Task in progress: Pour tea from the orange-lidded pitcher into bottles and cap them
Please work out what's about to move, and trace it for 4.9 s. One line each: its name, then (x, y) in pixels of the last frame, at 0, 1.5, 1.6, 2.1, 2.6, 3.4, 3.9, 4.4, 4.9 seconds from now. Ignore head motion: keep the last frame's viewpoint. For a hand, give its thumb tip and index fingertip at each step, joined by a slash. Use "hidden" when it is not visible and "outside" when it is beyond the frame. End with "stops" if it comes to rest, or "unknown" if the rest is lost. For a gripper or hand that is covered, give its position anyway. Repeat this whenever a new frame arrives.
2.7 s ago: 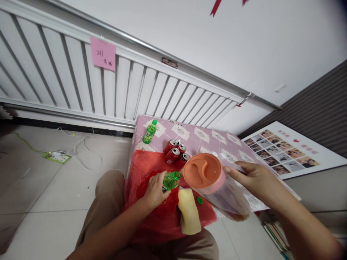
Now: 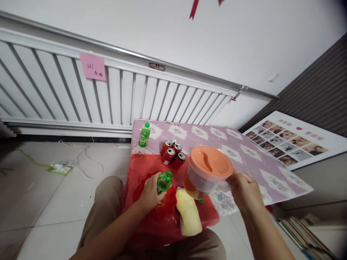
green bottle cap: (201, 201) (202, 201) (201, 200) (204, 201) (187, 189) (173, 173) (168, 175) stops

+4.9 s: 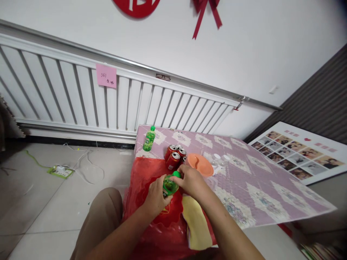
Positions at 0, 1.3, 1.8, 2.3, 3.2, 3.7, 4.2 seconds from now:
green bottle cap: (177, 174) (177, 175) (173, 175) (176, 175) (171, 175) stops
folded yellow cloth: (196, 223) (196, 223) (196, 223) (196, 223) (190, 219) (188, 210) (223, 236)
right hand: (173, 177)/(178, 177) (172, 176)/(176, 166) (186, 179)/(180, 172) (178, 176)/(177, 168) (200, 206)/(198, 200) (189, 224)/(193, 208) (227, 236)/(226, 226)

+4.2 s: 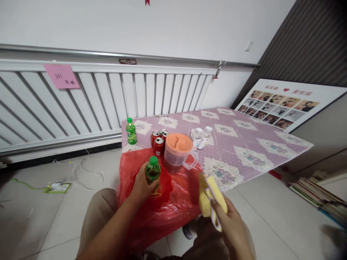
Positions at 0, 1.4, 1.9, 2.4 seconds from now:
folded yellow cloth: (212, 199) (166, 183) (160, 172) (164, 177)
right hand: (211, 198)/(212, 190) (170, 189)/(168, 178) (161, 175)/(163, 162) (163, 178)/(165, 166)

